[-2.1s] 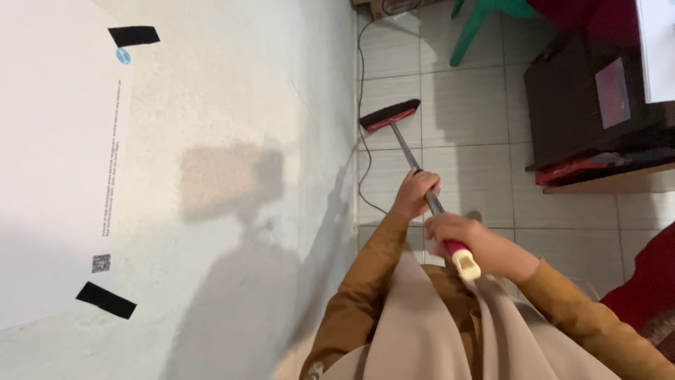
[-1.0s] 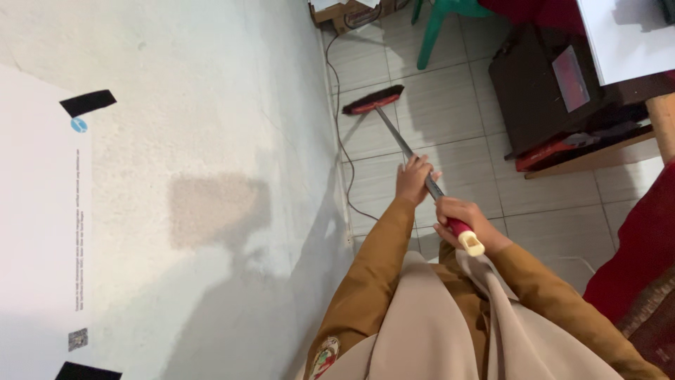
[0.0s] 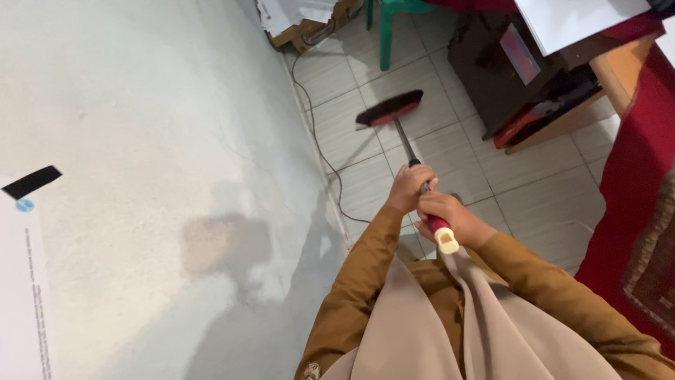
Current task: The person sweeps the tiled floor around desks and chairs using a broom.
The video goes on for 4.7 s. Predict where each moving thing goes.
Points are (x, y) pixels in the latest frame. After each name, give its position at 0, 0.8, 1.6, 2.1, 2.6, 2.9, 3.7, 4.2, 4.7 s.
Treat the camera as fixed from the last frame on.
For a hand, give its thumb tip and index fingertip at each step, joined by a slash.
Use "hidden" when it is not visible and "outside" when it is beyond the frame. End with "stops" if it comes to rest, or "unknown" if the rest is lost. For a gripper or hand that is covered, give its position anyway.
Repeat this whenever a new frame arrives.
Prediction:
red and black broom with metal handle: (412, 158) (438, 148) (440, 155) (528, 198) (560, 233) (574, 241) (504, 248) (478, 271) (421, 221)
left hand: (434, 181)/(430, 181) (448, 185)/(443, 177) (433, 191)/(437, 184) (533, 231)/(529, 227) (567, 252)/(556, 252) (589, 263)/(573, 262) (518, 252)/(509, 255) (498, 270)/(492, 274) (445, 232)/(441, 231)
right hand: (418, 226)/(430, 220) (434, 226)/(440, 221) (419, 235)/(429, 228) (549, 303)/(568, 295) (609, 339)/(630, 334) (647, 376)/(672, 368) (584, 371)/(598, 358) outside/(595, 373) (491, 316)/(493, 306)

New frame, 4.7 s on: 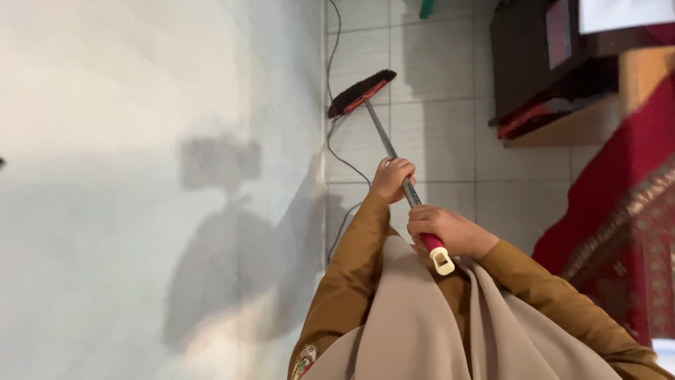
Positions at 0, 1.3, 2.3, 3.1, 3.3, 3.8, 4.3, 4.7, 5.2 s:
red and black broom with metal handle: (392, 154) (385, 126) (414, 201) (420, 222) (423, 212) (422, 217) (385, 160) (359, 108) (348, 118)
left hand: (412, 179)/(409, 177) (405, 150)/(402, 148) (442, 207)/(437, 210) (455, 220)/(448, 222) (446, 210)/(441, 210) (448, 218)/(441, 219) (411, 180)/(397, 163) (381, 156)/(369, 127) (375, 143)/(371, 143)
right hand: (417, 247)/(422, 238) (398, 214)/(410, 203) (476, 298)/(492, 291) (499, 321)/(517, 317) (480, 302)/(491, 299) (482, 317)/(497, 312) (409, 247)/(411, 242) (370, 166)/(372, 159) (341, 197)/(346, 190)

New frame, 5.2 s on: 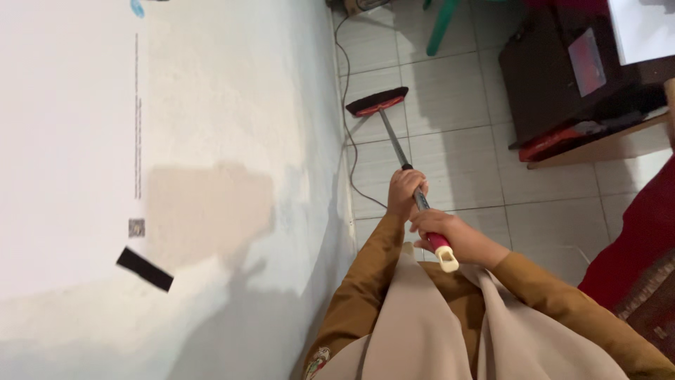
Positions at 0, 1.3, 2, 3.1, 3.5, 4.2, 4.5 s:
red and black broom with metal handle: (405, 164) (453, 168) (488, 180) (522, 185) (529, 200) (512, 244) (516, 268)
left hand: (427, 185)/(422, 185) (468, 200)/(466, 198) (486, 212)/(494, 208) (517, 218)/(508, 211) (519, 236)/(510, 231) (499, 279)/(490, 266) (501, 298)/(497, 287)
right hand: (419, 249)/(423, 240) (464, 259)/(479, 259) (492, 270)/(504, 270) (507, 258)/(526, 262) (506, 288)/(534, 293) (476, 331)/(496, 343) (482, 362)/(498, 373)

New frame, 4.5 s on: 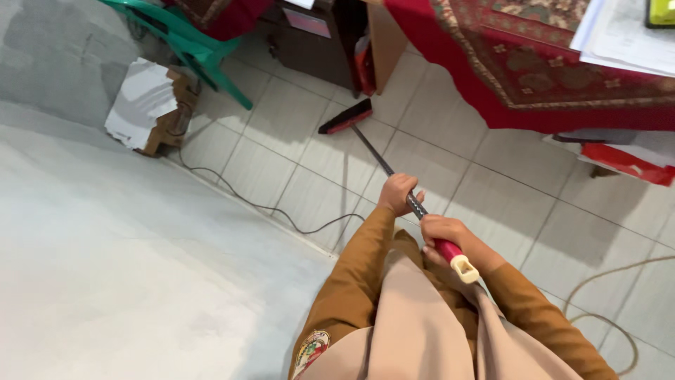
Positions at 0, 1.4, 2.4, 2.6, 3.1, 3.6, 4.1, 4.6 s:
red and black broom with metal handle: (389, 171) (436, 142) (430, 151) (428, 148) (413, 131) (407, 120) (417, 141) (429, 114)
left hand: (422, 192)/(411, 190) (442, 181)/(435, 171) (438, 187)/(439, 182) (437, 187)/(436, 177) (406, 186)/(410, 153) (404, 145)/(416, 147) (414, 185)/(424, 162) (413, 178)/(422, 145)
right hand: (426, 249)/(437, 244) (417, 213)/(428, 212) (410, 228)/(427, 228) (411, 215)/(423, 214) (398, 199)/(407, 198) (385, 169)/(394, 169) (386, 199)/(394, 199) (404, 168)/(412, 167)

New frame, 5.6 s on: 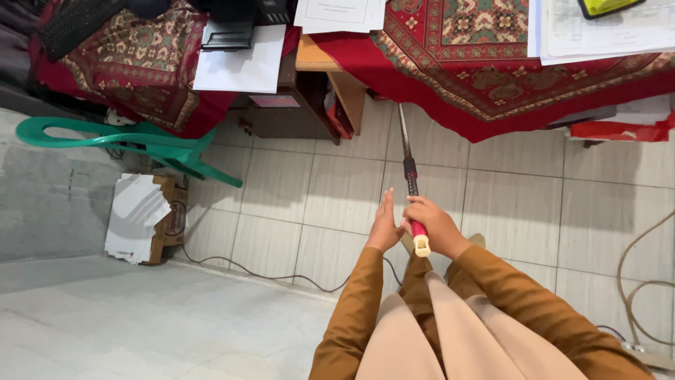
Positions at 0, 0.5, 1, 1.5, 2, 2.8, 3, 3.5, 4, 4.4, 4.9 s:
red and black broom with metal handle: (409, 166) (421, 146) (429, 156) (434, 189) (449, 191) (467, 183) (480, 170) (500, 190) (523, 166) (543, 178) (563, 198)
left hand: (406, 227)/(390, 189) (405, 229)/(386, 200) (419, 228)/(403, 201) (452, 210)/(450, 206) (464, 220)/(464, 219) (459, 220)/(473, 210) (456, 210)/(468, 200) (461, 215)/(468, 200) (476, 218)/(483, 201) (492, 224)/(495, 203) (557, 228)/(555, 217)
right hand: (405, 224)/(409, 220) (416, 203)/(429, 199) (427, 210)/(440, 208) (434, 266)/(455, 262) (466, 279)/(478, 277) (469, 258)/(477, 255) (473, 234)/(480, 231) (474, 259)/(490, 259) (499, 224)/(513, 224) (517, 228)/(530, 230) (537, 270)/(563, 272)

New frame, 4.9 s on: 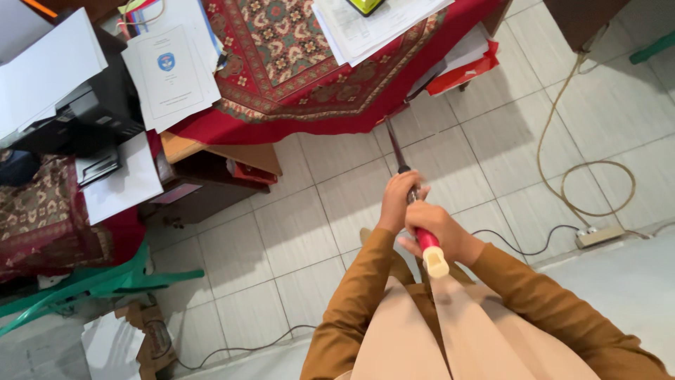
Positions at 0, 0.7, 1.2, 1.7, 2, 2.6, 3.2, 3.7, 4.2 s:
red and black broom with metal handle: (404, 169) (420, 171) (399, 177) (350, 185) (344, 203) (328, 211) (305, 212) (277, 215) (270, 225)
left hand: (425, 190)/(418, 182) (447, 192)/(438, 196) (426, 195)/(417, 198) (379, 200)/(370, 203) (380, 210)/(373, 217) (373, 220)/(359, 225) (337, 235)/(321, 214) (321, 239)/(302, 220) (311, 247)/(294, 232)
right hand: (404, 242)/(419, 234) (442, 252)/(455, 242) (425, 256)/(433, 248) (377, 255)/(379, 248) (384, 278)/(391, 269) (360, 281)/(366, 275) (322, 274)/(325, 269) (295, 255)/(301, 252) (289, 275)/(298, 267)

